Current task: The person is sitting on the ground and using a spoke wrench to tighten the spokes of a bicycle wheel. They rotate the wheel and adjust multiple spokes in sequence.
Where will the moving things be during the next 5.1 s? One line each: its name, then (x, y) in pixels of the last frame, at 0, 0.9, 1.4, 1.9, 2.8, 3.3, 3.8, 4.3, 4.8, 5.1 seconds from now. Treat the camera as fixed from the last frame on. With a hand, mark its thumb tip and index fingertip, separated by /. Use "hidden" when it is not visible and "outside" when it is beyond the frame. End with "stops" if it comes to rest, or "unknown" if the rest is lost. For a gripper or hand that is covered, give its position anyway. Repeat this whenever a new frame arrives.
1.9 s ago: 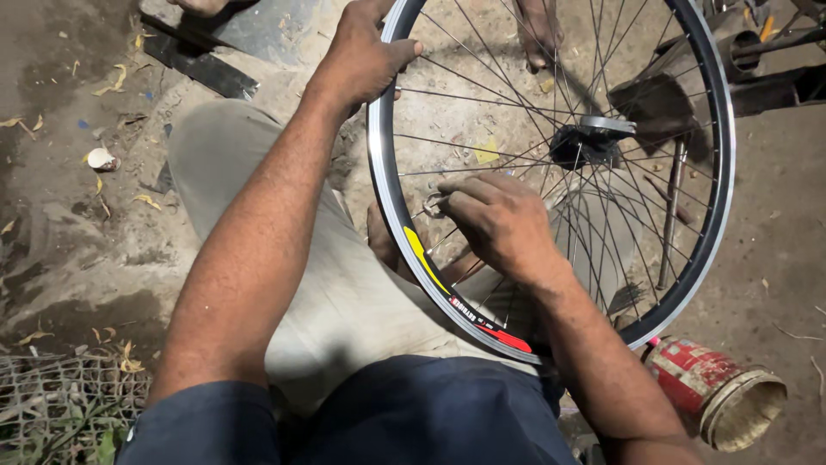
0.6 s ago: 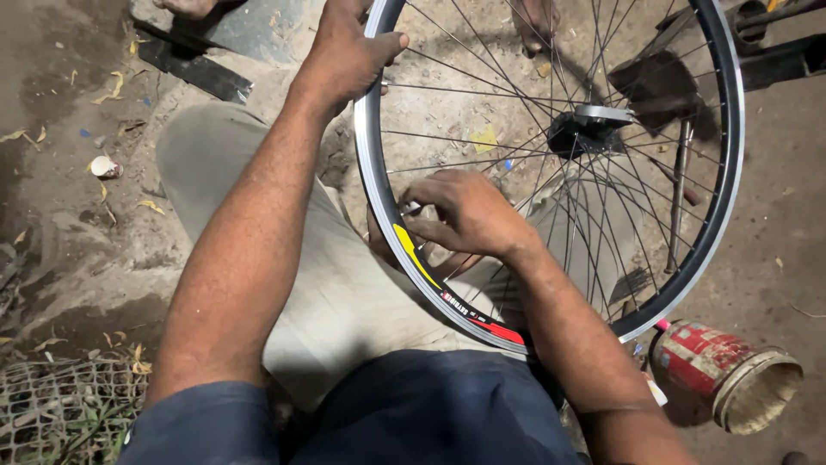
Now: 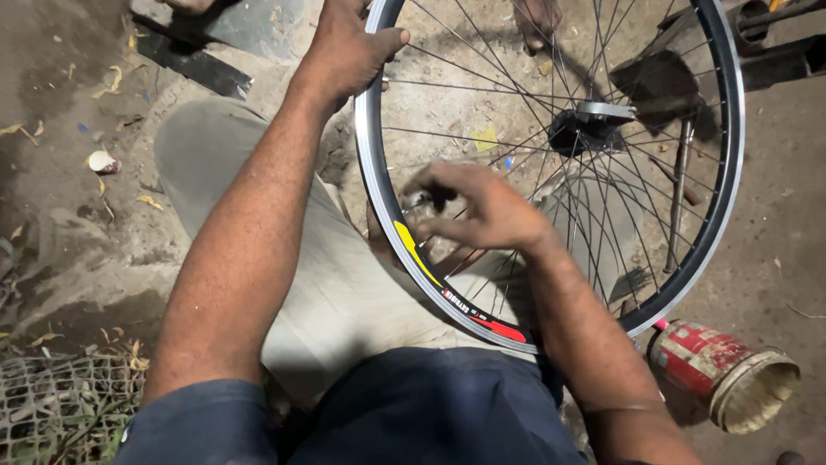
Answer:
round metal spoke wrench: (416, 208) (409, 160) (435, 128) (405, 173) (411, 177) (409, 171) (412, 164) (452, 202) (425, 214) (428, 210)
left hand: (406, 36)/(391, 8) (412, 31)/outside (406, 40)/outside (405, 35)/outside (410, 32)/outside (405, 31)/outside (404, 30)/outside (407, 30)/(396, 5) (401, 26)/(383, 11) (405, 26)/(390, 6)
right hand: (423, 224)/(416, 198) (408, 174)/(423, 166) (437, 151)/(441, 130) (416, 184)/(401, 162) (413, 179)/(417, 156) (406, 186)/(410, 160) (421, 189)/(425, 176) (458, 220)/(442, 193) (433, 219)/(415, 201) (432, 207)/(417, 194)

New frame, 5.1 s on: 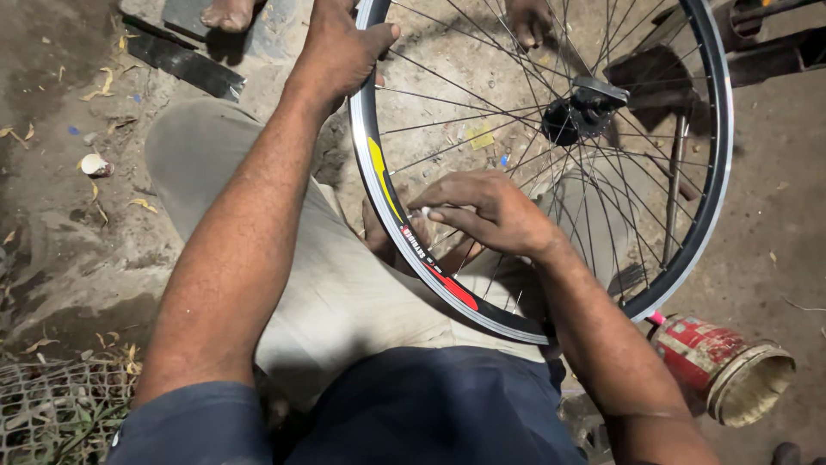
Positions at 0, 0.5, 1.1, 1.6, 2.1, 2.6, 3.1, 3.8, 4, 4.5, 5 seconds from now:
bicycle wheel: (543, 123) (544, 122) (543, 123) (545, 123) (539, 124) (548, 119) (524, 124) (523, 123) (516, 122) (519, 123) (521, 118)
round metal spoke wrench: (421, 213) (427, 214) (418, 213) (415, 211) (402, 197) (393, 157) (407, 153) (414, 187) (406, 191) (413, 189) (411, 185)
left hand: (394, 31)/(378, 11) (395, 30)/(377, 27) (392, 32)/(383, 11) (394, 32)/(385, 2) (398, 19)/outside (383, 37)/outside (388, 54)/outside (397, 41)/(382, 34) (393, 37)/(379, 15) (392, 41)/(380, 14) (390, 41)/(378, 22)
right hand: (425, 210)/(409, 198) (424, 220)/(424, 193) (418, 227)/(412, 195) (417, 221)/(415, 194) (401, 202)/(416, 190) (414, 179)/(410, 160) (419, 173)/(423, 163) (411, 196)/(418, 174) (410, 196)/(404, 174) (413, 202)/(408, 176) (415, 201)/(409, 175)

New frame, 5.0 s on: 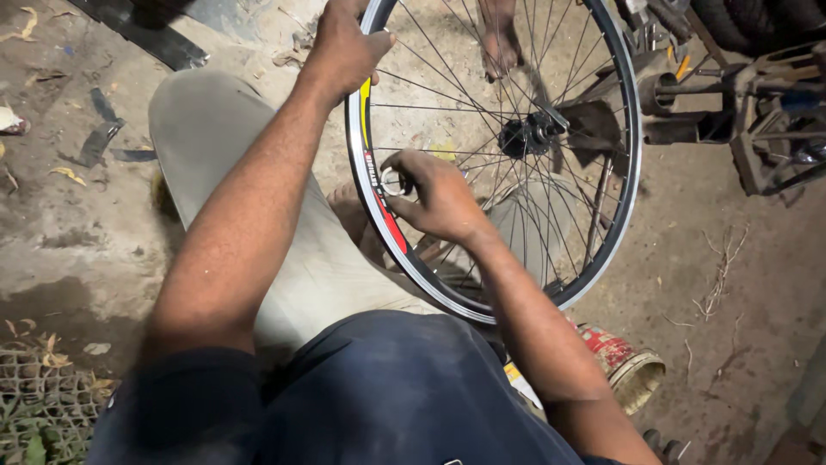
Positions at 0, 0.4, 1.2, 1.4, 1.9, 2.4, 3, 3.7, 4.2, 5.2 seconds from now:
bicycle wheel: (497, 136) (494, 138) (527, 165) (534, 163) (538, 158) (546, 158) (541, 165) (536, 168) (530, 165) (521, 148)
round metal spoke wrench: (394, 181) (430, 162) (432, 222) (435, 214) (439, 211) (447, 213) (432, 179) (433, 197) (426, 209) (416, 206)
left hand: (390, 38)/(379, 16) (380, 35)/(372, 46) (413, 57)/(409, 6) (415, 59)/(419, 9) (421, 53)/(422, 2) (434, 45)/outside (425, 49)/(430, 5) (432, 52)/outside (424, 56)/(425, 1) (413, 46)/(399, 24)
right hand: (395, 196)/(394, 171) (422, 189)/(433, 168) (430, 222)/(420, 212) (434, 229)/(424, 204) (442, 222)/(441, 203) (442, 222)/(440, 204) (431, 181)/(435, 169) (435, 201)/(428, 189) (434, 218)/(425, 202) (418, 226)/(419, 202)

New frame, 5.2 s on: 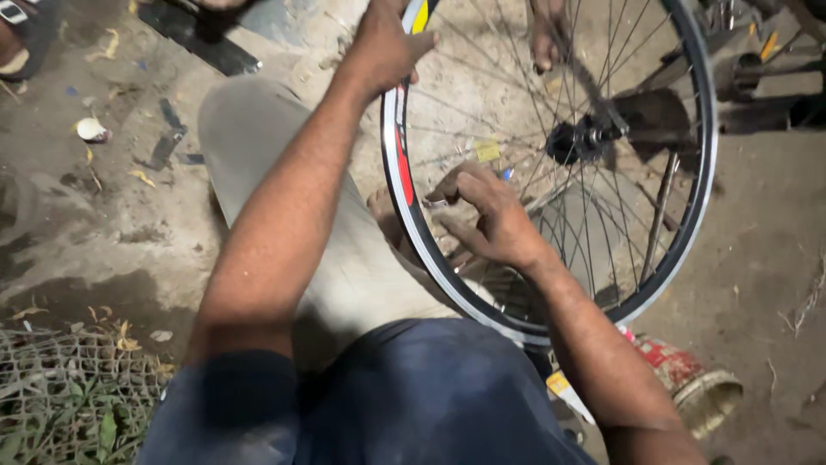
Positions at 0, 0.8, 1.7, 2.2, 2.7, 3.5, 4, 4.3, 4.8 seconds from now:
bicycle wheel: (551, 142) (540, 147) (540, 146) (539, 147) (538, 144) (534, 138) (540, 139) (541, 142) (533, 147)
round metal spoke wrench: (435, 204) (453, 227) (436, 235) (442, 235) (421, 199) (458, 188) (428, 197) (437, 199) (431, 203)
left hand: (435, 39)/(421, 17) (411, 43)/(407, 66) (411, 55)/(409, 74) (409, 52)/(404, 72) unknown
right hand: (437, 225)/(438, 201) (455, 247)/(455, 228) (447, 244)/(438, 219) (445, 250)/(441, 226) (425, 201)/(428, 192) (467, 207)/(474, 192) (434, 198)/(422, 184) (439, 210)/(440, 182) (429, 207)/(435, 189)

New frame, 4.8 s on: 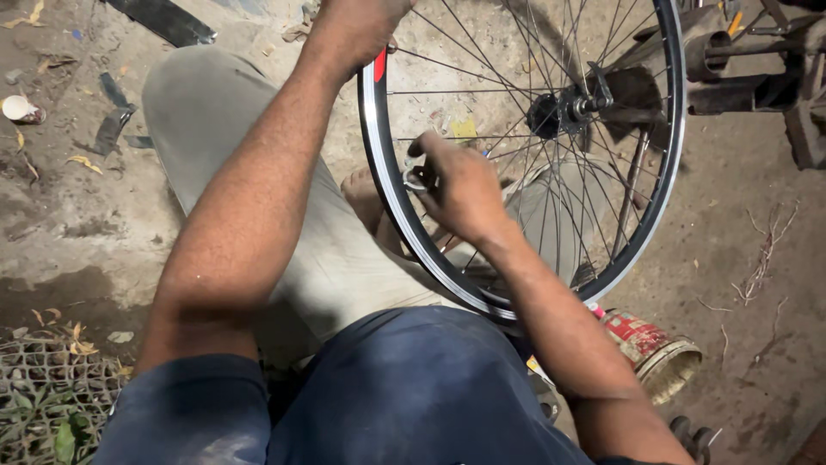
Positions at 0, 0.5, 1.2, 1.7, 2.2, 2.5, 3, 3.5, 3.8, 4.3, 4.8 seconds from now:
round metal spoke wrench: (418, 178) (412, 180) (460, 164) (406, 202) (411, 204) (417, 199) (415, 203) (412, 203) (396, 160) (400, 133) (423, 167)
left hand: outside/(394, 9) outside/(388, 6) outside/(376, 2) outside/(375, 5) outside/(376, 7) outside/(375, 10) outside/(378, 11) (385, 0)/(377, 14) (398, 4)/(391, 8) outside outside
right hand: (416, 183)/(422, 163) (417, 190)/(418, 168) (452, 181)/(460, 159) (414, 203)/(404, 186) (424, 209)/(409, 188) (412, 212)/(404, 172) (417, 219)/(425, 190) (412, 219)/(422, 190) (397, 159)/(397, 144) (395, 157)/(406, 131) (434, 186)/(428, 167)

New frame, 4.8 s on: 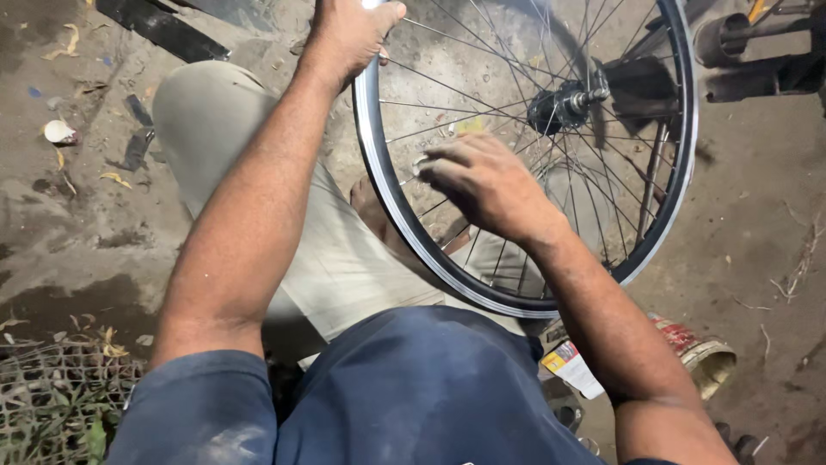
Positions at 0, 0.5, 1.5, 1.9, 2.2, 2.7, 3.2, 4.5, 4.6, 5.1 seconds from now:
round metal spoke wrench: (422, 168) (409, 178) (419, 175) (417, 178) (413, 174) (447, 180) (428, 202) (429, 207) (421, 206) (395, 136)
left hand: (398, 10)/(383, 7) (398, 12)/(389, 20) (401, 7)/(391, 14) (401, 10)/(390, 14) (398, 10)/(387, 14) (388, 7)/(380, 27) (389, 8)/(380, 32) (394, 5)/(381, 24) stops
right hand: (433, 186)/(426, 168) (420, 202)/(408, 183) (416, 174)/(420, 152) (417, 178)/(420, 149) (415, 200)/(415, 179) (447, 201)/(449, 173) (422, 207)/(411, 197) (431, 217)/(442, 190) (422, 200)/(423, 185) (397, 156)/(403, 143)

